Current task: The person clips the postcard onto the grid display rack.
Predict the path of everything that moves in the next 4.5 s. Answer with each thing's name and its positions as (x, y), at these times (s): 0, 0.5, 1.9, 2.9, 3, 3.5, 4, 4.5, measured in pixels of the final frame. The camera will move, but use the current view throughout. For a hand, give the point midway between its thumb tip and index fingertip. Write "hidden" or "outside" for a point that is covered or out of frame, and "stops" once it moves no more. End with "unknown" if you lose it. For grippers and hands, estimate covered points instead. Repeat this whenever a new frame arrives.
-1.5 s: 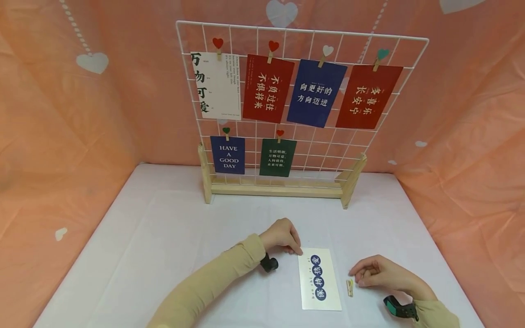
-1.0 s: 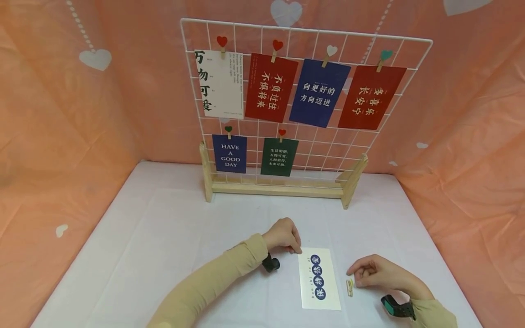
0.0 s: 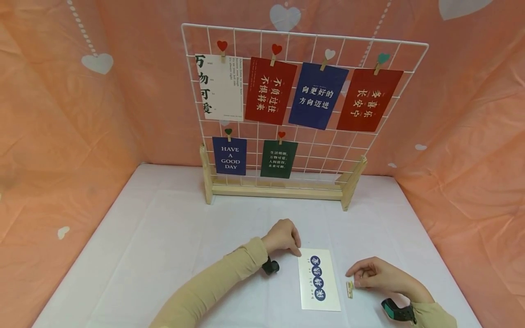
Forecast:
white postcard with blue circles: (318, 280) (319, 279) (317, 269) (315, 267) (315, 266) (312, 261) (310, 252) (311, 249)
wooden clip with yellow heart: (349, 290) (349, 290) (349, 290) (346, 277) (345, 275) (343, 258) (338, 249) (334, 246)
left hand: (297, 252) (296, 251) (294, 245) (293, 243) (292, 243) (293, 237) (292, 229) (291, 229)
right hand: (350, 282) (348, 279) (347, 287) (347, 278) (346, 276) (344, 258) (340, 252) (334, 247)

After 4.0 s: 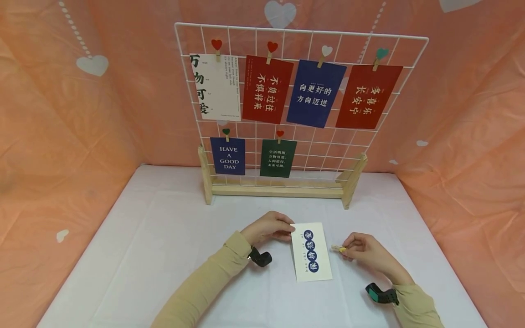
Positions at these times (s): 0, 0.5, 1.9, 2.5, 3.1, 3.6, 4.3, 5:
white postcard with blue circles: (311, 251) (311, 249) (312, 209) (311, 197) (316, 187) (315, 182) (316, 174) (314, 166)
wooden clip with yellow heart: (339, 249) (335, 246) (342, 204) (344, 193) (342, 177) (339, 170) (336, 160) (331, 152)
left hand: (292, 229) (291, 228) (292, 194) (292, 182) (297, 170) (299, 166) (300, 157) (302, 149)
right hand: (341, 251) (335, 246) (341, 205) (342, 195) (342, 179) (338, 170) (336, 159) (332, 149)

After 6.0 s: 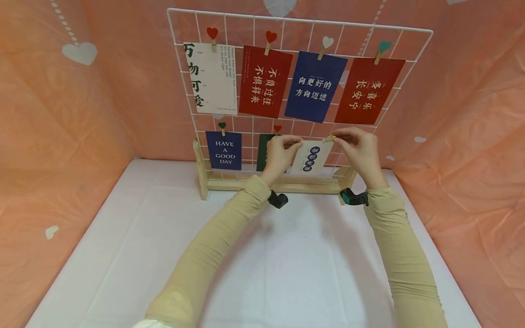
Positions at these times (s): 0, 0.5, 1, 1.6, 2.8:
wooden clip with yellow heart: (328, 138) (326, 138) (325, 137) (322, 138) (318, 138)
right hand: (331, 136) (330, 134) (328, 133) (323, 135) (318, 133)

